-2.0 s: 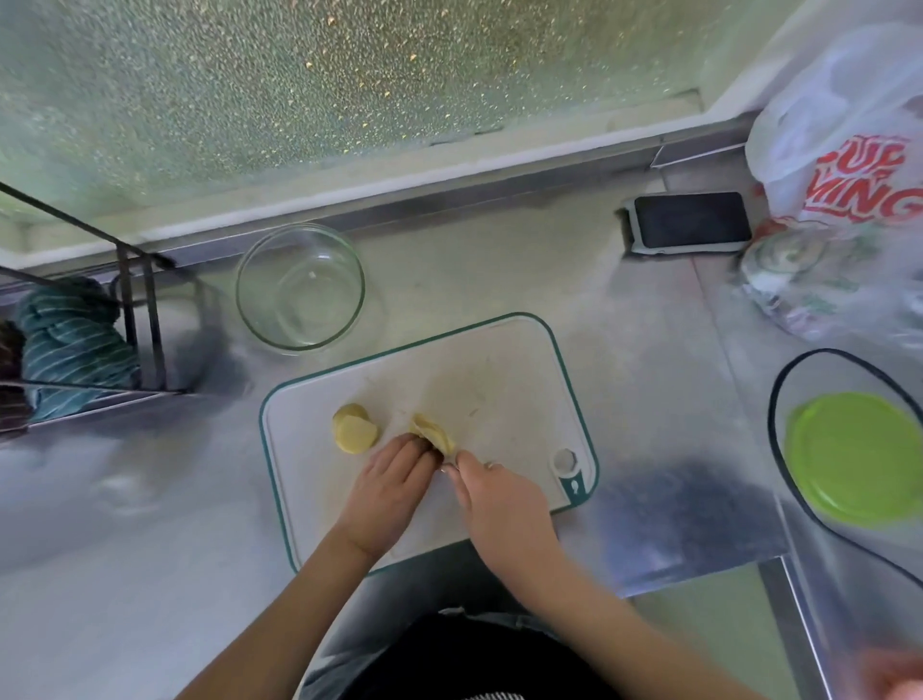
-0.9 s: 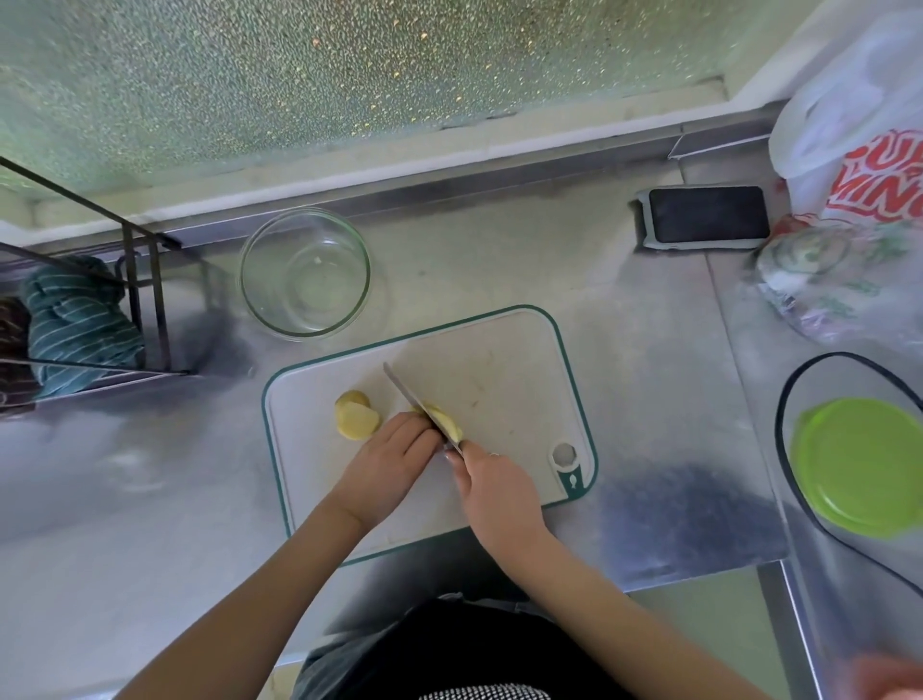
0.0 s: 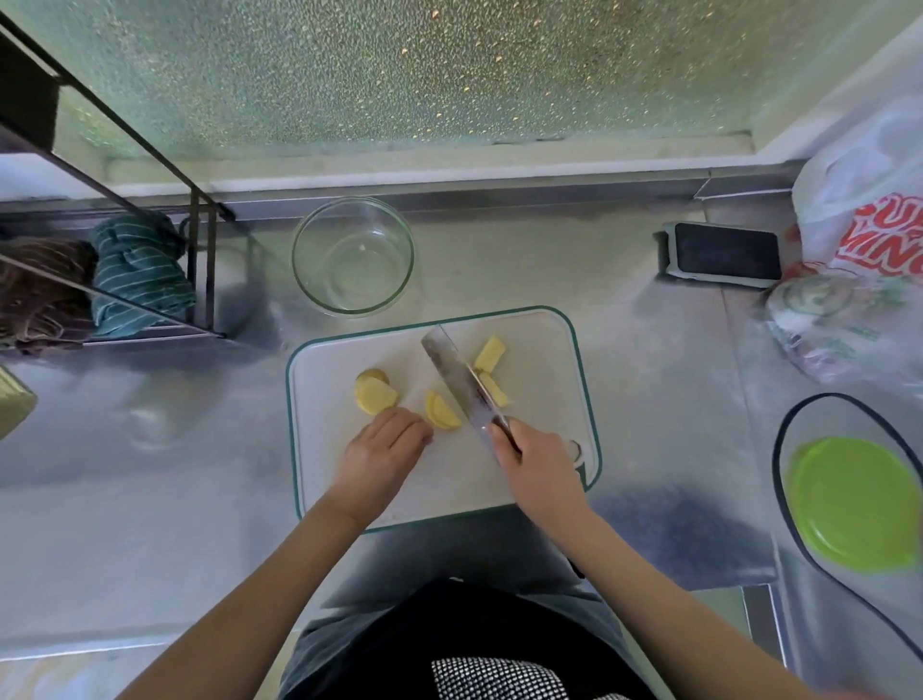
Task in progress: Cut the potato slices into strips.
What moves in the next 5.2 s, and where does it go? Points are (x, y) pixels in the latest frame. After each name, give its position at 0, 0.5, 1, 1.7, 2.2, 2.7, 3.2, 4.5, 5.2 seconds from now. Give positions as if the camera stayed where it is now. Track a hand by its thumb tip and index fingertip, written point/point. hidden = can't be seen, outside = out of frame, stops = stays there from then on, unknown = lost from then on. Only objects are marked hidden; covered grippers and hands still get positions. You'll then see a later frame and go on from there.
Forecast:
cleaver with black handle: (475, 400) (457, 407) (449, 414) (466, 425) (465, 437) (509, 412) (555, 393) (540, 399) (577, 395)
bunch of yellow potato pieces: (441, 411) (436, 412) (443, 413) (433, 388) (434, 406) (423, 402) (495, 394) (462, 416) (458, 429)
bunch of yellow potato strips: (490, 368) (490, 368) (490, 368) (490, 368) (490, 368) (490, 368) (490, 368) (490, 368) (519, 343)
left hand: (426, 432)/(425, 430) (424, 422)/(420, 426) (424, 419)/(421, 425) (458, 389)/(430, 367) (470, 401)/(487, 365) (441, 395)/(449, 361) (503, 408)/(499, 358) (476, 434)/(470, 382) (498, 377)/(505, 333)
right hand: (489, 426)/(499, 455) (469, 433)/(480, 450) (461, 437)/(472, 444) (471, 423)/(483, 457) (467, 427)/(460, 456) (511, 405)/(507, 432) (558, 389)/(567, 425) (543, 404)/(554, 439) (580, 402)/(585, 439)

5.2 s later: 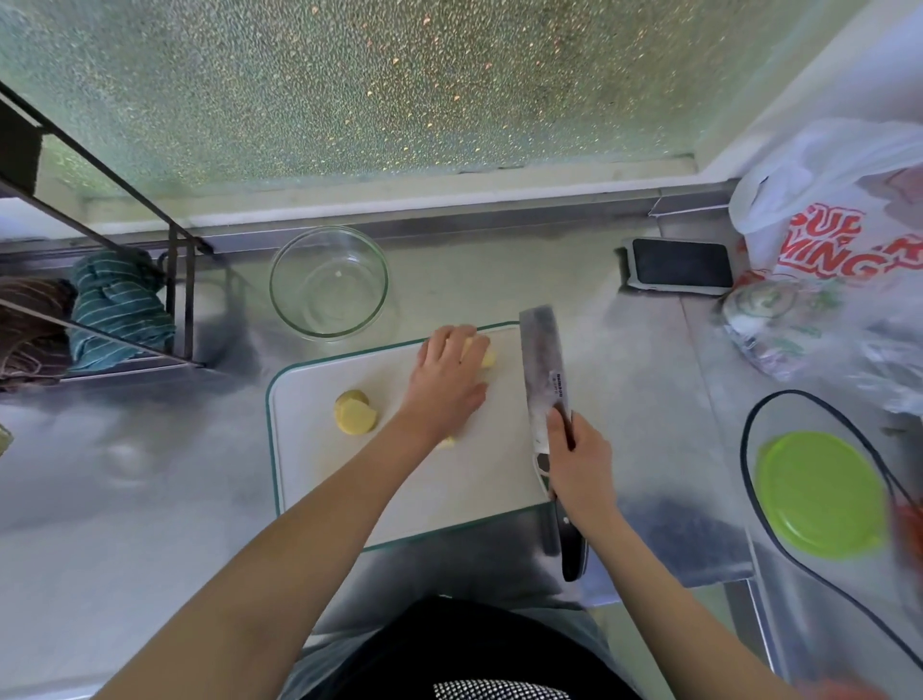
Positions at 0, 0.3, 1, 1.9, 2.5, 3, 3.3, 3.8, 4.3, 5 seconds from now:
cleaver with black handle: (548, 404) (549, 401) (525, 408) (548, 411) (528, 414) (504, 436) (483, 430) (465, 442) (440, 443) (470, 437)
bunch of yellow potato pieces: (447, 440) (447, 440) (447, 440) (447, 440) (447, 440) (438, 456) (436, 456) (429, 461) (441, 456) (436, 454)
bunch of yellow potato strips: (487, 357) (491, 363) (485, 384) (492, 389) (482, 400) stops
left hand: (474, 392)/(478, 350) (482, 373)/(486, 340) (436, 415)/(431, 398) (477, 394)/(480, 380) (449, 481)/(431, 404) (445, 474)/(441, 433) (443, 472)/(436, 440) (431, 478)/(416, 447) (435, 465)/(432, 449) (435, 465)/(426, 454)
right hand: (552, 411)/(558, 445) (553, 407)/(561, 442) (529, 412)/(536, 450) (553, 414)/(558, 455) (531, 426)/(540, 464) (512, 457)/(513, 487) (496, 453)/(505, 466) (473, 461)/(477, 482) (449, 479)/(456, 481) (479, 466)/(485, 478)

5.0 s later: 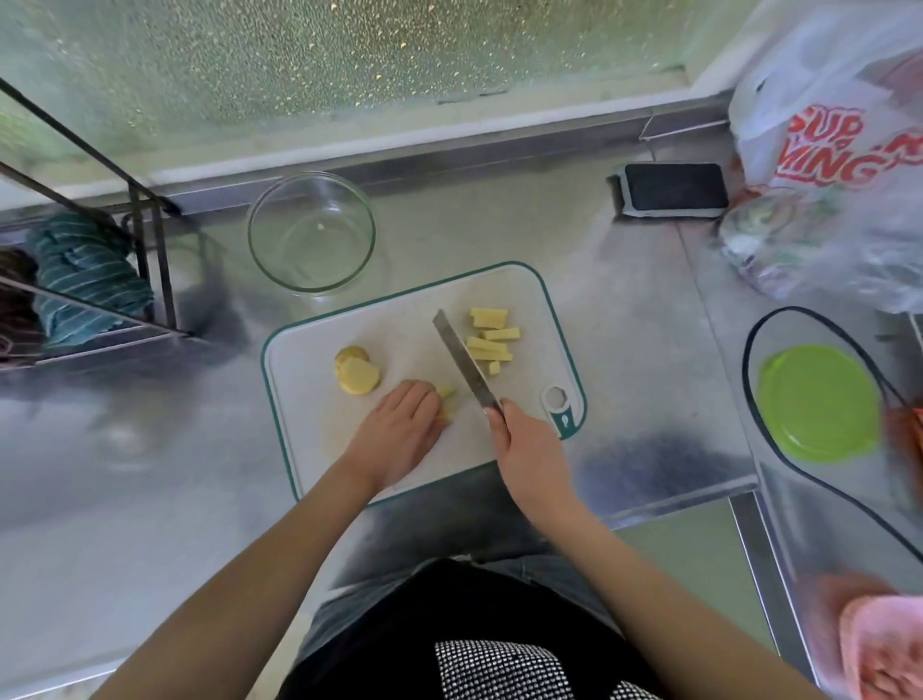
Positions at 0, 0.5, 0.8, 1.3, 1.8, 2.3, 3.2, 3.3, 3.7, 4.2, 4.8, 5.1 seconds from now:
cleaver with black handle: (477, 381) (472, 384) (466, 383) (486, 368) (443, 397) (437, 403) (439, 399) (437, 403) (428, 409) (464, 392) (484, 395) (523, 381)
bunch of yellow potato pieces: (444, 401) (426, 412) (423, 412) (417, 421) (420, 425) (422, 418) (391, 436) (388, 438) (373, 440) (460, 415) stops
left hand: (444, 412)/(434, 402) (434, 419)/(420, 398) (439, 423)/(430, 396) (437, 424)/(430, 398) (440, 430)/(431, 415) (436, 428)/(433, 413) (419, 433)/(397, 423) (422, 432)/(398, 421) (418, 433)/(395, 420) (430, 419)/(398, 409) (466, 359)/(475, 351) (424, 355)/(442, 347)
right hand: (489, 408)/(496, 421) (479, 410)/(480, 428) (472, 410)/(475, 427) (492, 392)/(495, 408) (451, 424)/(459, 435) (450, 433)/(462, 437) (451, 426)/(460, 445) (448, 428)/(456, 445) (439, 434)/(452, 440) (475, 417)/(485, 433) (486, 395)/(486, 420) (522, 377)/(517, 404)

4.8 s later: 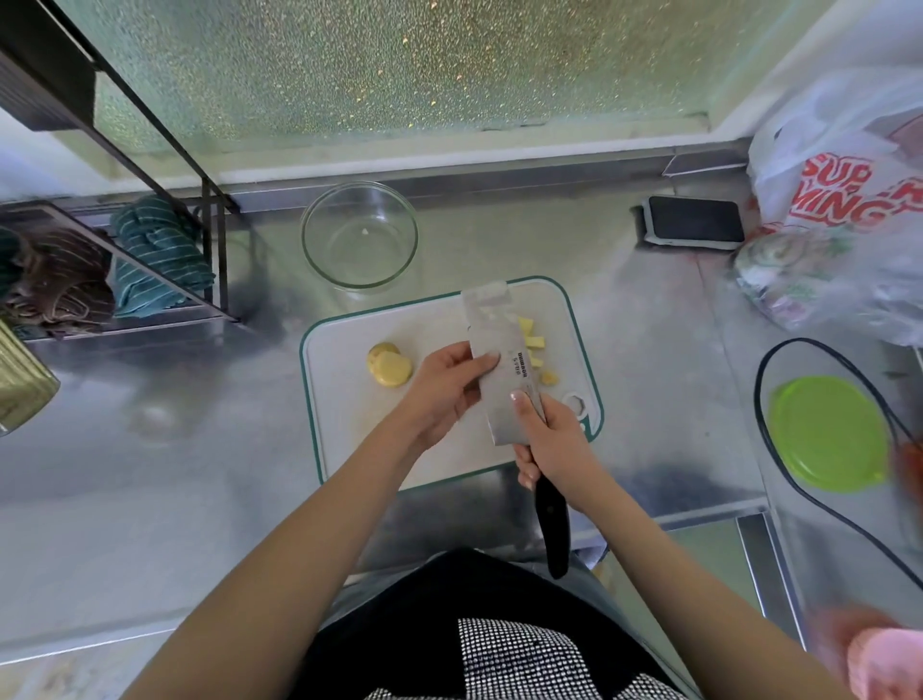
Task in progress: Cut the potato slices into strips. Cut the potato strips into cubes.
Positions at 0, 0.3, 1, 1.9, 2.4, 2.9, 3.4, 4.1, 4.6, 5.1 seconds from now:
cleaver with black handle: (511, 393) (547, 383) (577, 383) (594, 392) (579, 386) (565, 384) (569, 381) (577, 367) (562, 372) (534, 365)
bunch of yellow potato pieces: (542, 374) (542, 374) (519, 383) (507, 372) (454, 360) (433, 363) (414, 365) (432, 341) stops
bunch of yellow potato strips: (531, 335) (531, 335) (531, 335) (531, 335) (531, 335) (531, 335) (531, 335) (530, 340) (524, 365) (519, 361)
left hand: (495, 358)/(503, 353) (455, 353)/(472, 347) (470, 410)/(468, 359) (483, 389)/(484, 392) (498, 397)/(514, 376) (461, 354)/(475, 349) (492, 371)/(456, 324) (532, 363)/(532, 305) (528, 387)/(523, 324) (513, 393)/(509, 343)
right hand: (512, 393)/(510, 417) (547, 379)/(540, 405) (594, 413)/(603, 439) (608, 420)/(617, 446) (592, 415)/(598, 439) (575, 412)/(579, 433) (576, 398)/(587, 431) (584, 385)/(586, 417) (565, 389)/(563, 419) (537, 386)/(532, 409)

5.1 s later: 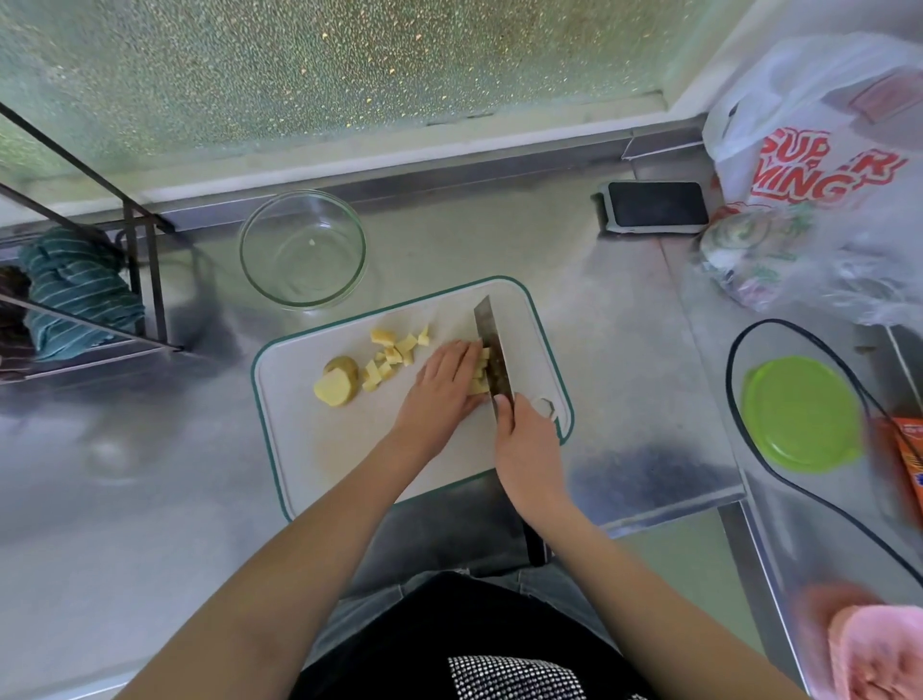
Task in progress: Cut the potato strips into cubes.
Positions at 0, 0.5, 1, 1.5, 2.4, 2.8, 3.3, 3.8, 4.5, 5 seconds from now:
cleaver with black handle: (498, 372) (488, 373) (508, 373) (479, 371) (525, 379) (499, 394) (475, 405) (469, 403) (496, 380) (492, 378)
bunch of yellow potato strips: (480, 371) (471, 369) (467, 375) (468, 378) (473, 408) (461, 414) (465, 414) (469, 403) (468, 389) (458, 409)
left hand: (480, 400)/(472, 349) (483, 380)/(456, 330) (460, 395)/(456, 373) (464, 379)/(457, 367) (480, 419)/(478, 385) (468, 433)/(453, 396) (464, 429)/(457, 418) (462, 425)/(460, 413) (477, 380)/(466, 362) (479, 372)/(471, 351)
right hand: (501, 395)/(499, 418) (493, 401)/(488, 417) (513, 396)/(508, 423) (480, 396)/(479, 416) (525, 397)/(517, 419) (501, 416)/(501, 446) (480, 435)/(484, 453) (470, 433)/(473, 449) (498, 405)/(500, 426) (501, 405)/(507, 415)

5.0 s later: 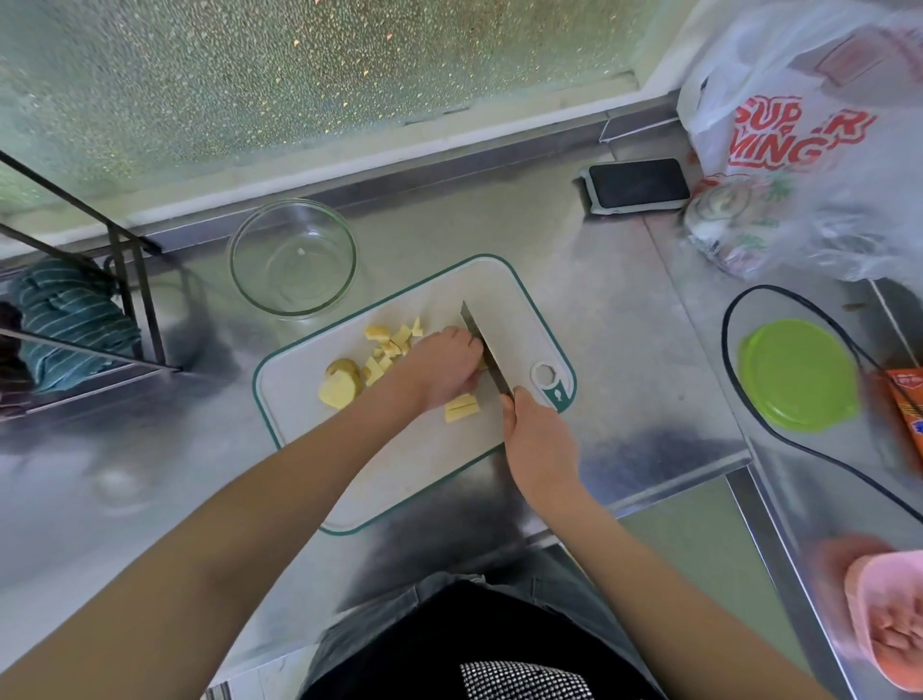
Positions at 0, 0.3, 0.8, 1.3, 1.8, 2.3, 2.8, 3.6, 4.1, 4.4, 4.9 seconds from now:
cleaver with black handle: (493, 368) (503, 371) (510, 371) (491, 364) (496, 348) (520, 355) (505, 382) (486, 389) (470, 393) (463, 396) (460, 390)
bunch of yellow potato strips: (463, 401) (470, 403) (463, 392) (453, 405) (453, 405) (453, 405) (456, 408) (452, 411) stops
left hand: (480, 364)/(470, 344) (475, 366)/(469, 352) (463, 371)/(449, 355) (405, 290)/(441, 300) (448, 330)/(466, 326) (461, 398)/(455, 340) (465, 419)/(459, 373) (462, 418)/(444, 372) (465, 430)/(446, 379) (454, 430)/(447, 393) (455, 425)/(445, 406)
right hand: (505, 394)/(512, 403) (509, 391)/(515, 413) (517, 392)/(527, 421) (494, 357)/(492, 386) (499, 333)/(485, 361) (526, 354)/(538, 390) (515, 389)/(531, 422) (494, 409)/(494, 435) (474, 418)/(477, 432) (469, 425)/(474, 439) (467, 418)/(477, 429)

